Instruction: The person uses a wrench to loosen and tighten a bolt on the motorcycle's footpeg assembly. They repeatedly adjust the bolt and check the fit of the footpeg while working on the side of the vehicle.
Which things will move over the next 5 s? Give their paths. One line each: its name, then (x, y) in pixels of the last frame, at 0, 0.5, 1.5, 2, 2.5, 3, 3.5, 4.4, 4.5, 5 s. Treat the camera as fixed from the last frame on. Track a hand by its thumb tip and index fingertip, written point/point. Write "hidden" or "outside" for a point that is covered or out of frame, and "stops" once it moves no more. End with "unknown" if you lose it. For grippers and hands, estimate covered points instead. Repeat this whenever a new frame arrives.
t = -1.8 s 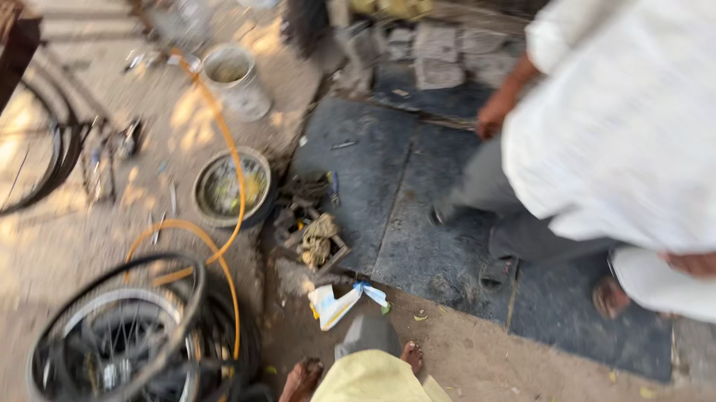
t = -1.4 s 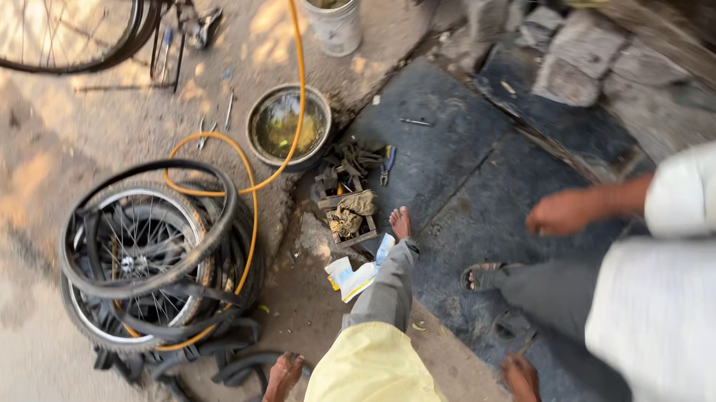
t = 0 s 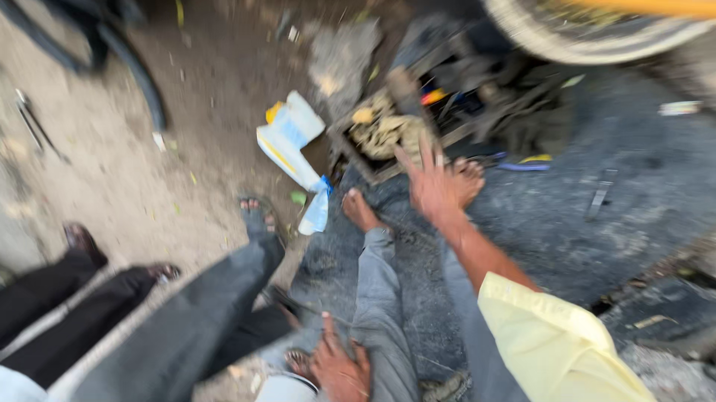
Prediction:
large brass-handled scissors: hidden (383, 134) (404, 189) (251, 206) (115, 130) outside outside outside outside outside
dirty khaki rag: (389, 132) (435, 108) (315, 187) (315, 187) hidden hidden hidden hidden hidden hidden
left hand: (355, 338)/(324, 312) (384, 348)/(359, 322) (372, 307)/(366, 293) unknown
right hand: (420, 178)/(399, 153) (461, 134)/(457, 123) (401, 167)/(398, 184) (273, 207)/(284, 220) (90, 114)/(133, 120) outside outside outside outside outside

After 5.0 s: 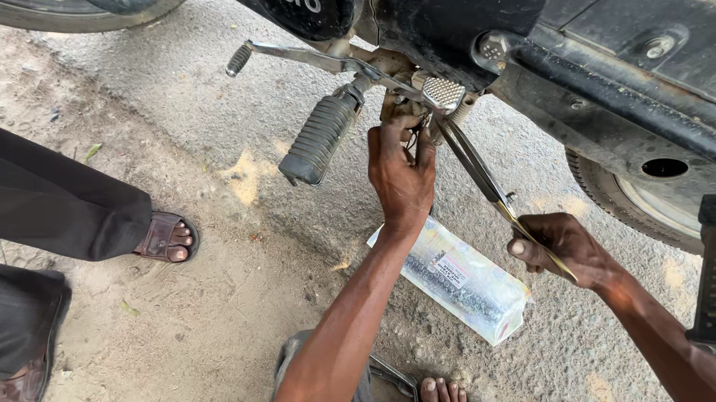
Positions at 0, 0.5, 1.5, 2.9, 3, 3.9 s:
large brass-handled scissors: (503, 205) (491, 199) (479, 186) (497, 179) (489, 181) (488, 233)
twisted black wire: (412, 138) (413, 137) hidden (355, 144) (355, 142) (353, 168)
left hand: (425, 133)/(413, 119) (431, 139)/(422, 123) (409, 142)/(396, 132) (422, 120)/(409, 113) (422, 120)/(409, 110) (312, 177)/(292, 174)
right hand: (523, 252)/(521, 257) (497, 246)/(509, 243) (489, 226)/(500, 227) (513, 226)/(527, 227) (511, 229)/(514, 233) (494, 273)/(509, 270)

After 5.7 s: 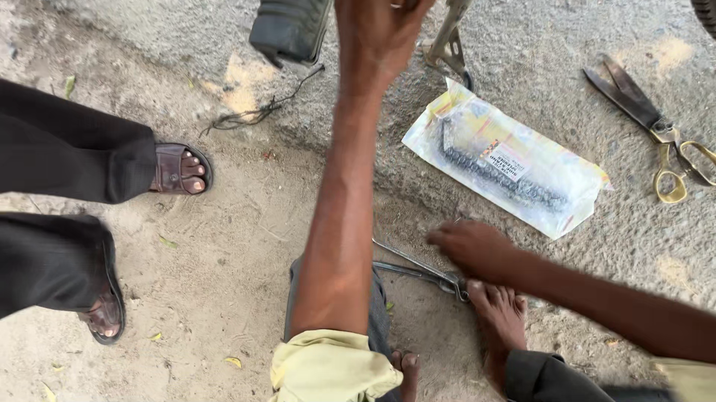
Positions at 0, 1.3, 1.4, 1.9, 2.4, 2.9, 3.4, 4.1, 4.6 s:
chrome double ring wrench: (412, 261) (401, 52) (414, 52) (526, 129) (512, 107) (443, 51) (401, 44) outside (393, 80)
right hand: (439, 248)/(430, 237) (418, 69)/(413, 86) (432, 74)/(429, 83) (525, 155)/(524, 119) (517, 137)/(499, 130) (450, 75)/(448, 90) (406, 84)/(401, 101) (515, 31)/(497, 50) (381, 98)/(376, 99)

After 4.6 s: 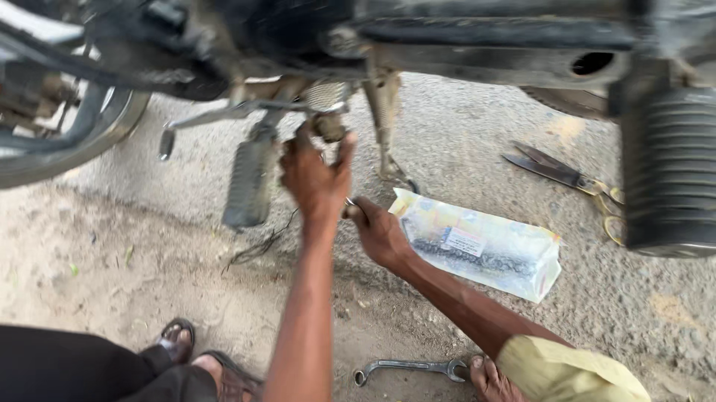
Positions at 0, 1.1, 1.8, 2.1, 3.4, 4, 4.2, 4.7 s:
chrome double ring wrench: (349, 203) (393, 126) (379, 140) (397, 148) (365, 165) (347, 170) (340, 172) (446, 216)
small steel bolt: hidden (326, 116) (330, 119) (332, 121) (342, 120) (341, 112) stops
left hand: (358, 134)/(313, 124) (338, 134)/(304, 133) (313, 119)/(312, 128) (318, 123)/(316, 129) (321, 125)/(307, 100) (327, 137)/(295, 110) (324, 138)/(306, 128) (324, 131)/(308, 114)
right hand: (354, 213)/(353, 213) (386, 138)/(375, 143) (391, 157)/(385, 163) (490, 110)/(491, 99) (378, 177)/(374, 190) (266, 147)/(257, 139) (318, 198)/(317, 203) (466, 230)/(473, 250)

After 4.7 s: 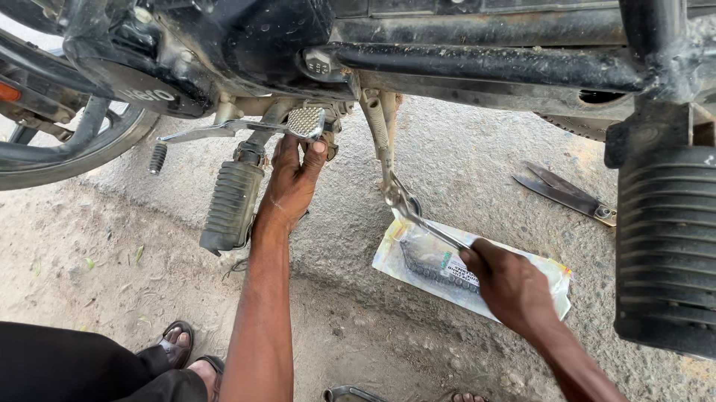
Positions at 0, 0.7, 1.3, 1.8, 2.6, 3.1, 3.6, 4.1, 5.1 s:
chrome double ring wrench: (447, 239) (432, 205) (395, 148) (395, 153) (395, 162) (337, 177) (341, 188) (341, 197) (343, 216)
left hand: (321, 147)/(310, 126) (319, 148)/(298, 125) (309, 151)/(305, 143) (311, 155)/(301, 162) (309, 154)/(296, 145) (313, 154)/(297, 138) (312, 153)/(291, 129) (312, 154)/(299, 143) (316, 154)/(305, 130)
right hand: (470, 255)/(477, 275) (439, 225)/(440, 225) (403, 161)/(399, 164) (282, 179)/(283, 167) (394, 173)/(383, 169) (315, 185)/(312, 184) (332, 198)/(323, 191) (292, 180)/(293, 192) (337, 137)/(331, 136)

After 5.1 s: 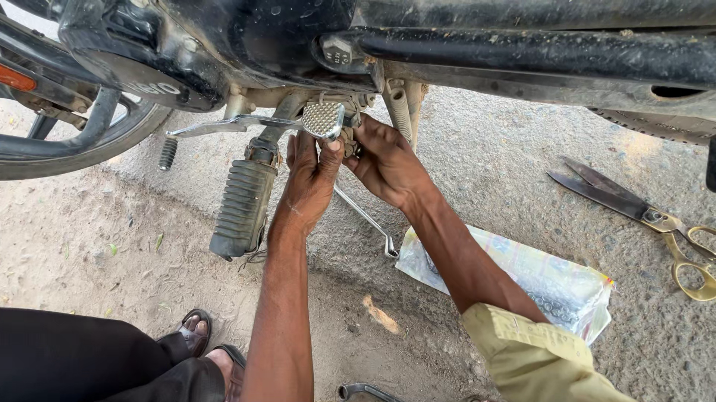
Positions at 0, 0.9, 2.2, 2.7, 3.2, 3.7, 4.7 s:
small steel bolt: (356, 121) (355, 122) (356, 122) (359, 120) (360, 121) (365, 120) (367, 136)
left hand: (333, 148)/(322, 120) (334, 147)/(326, 119) (335, 150)/(322, 124) (335, 147)/(325, 122) (335, 148)/(323, 120) (340, 145)/(337, 127) (355, 154)/(333, 136)
right hand: (356, 129)/(349, 127) (356, 131)/(346, 121) (359, 119)/(347, 111) (354, 142)/(344, 114) (362, 134)/(347, 120) (373, 120)/(350, 120) (380, 135)/(371, 127)

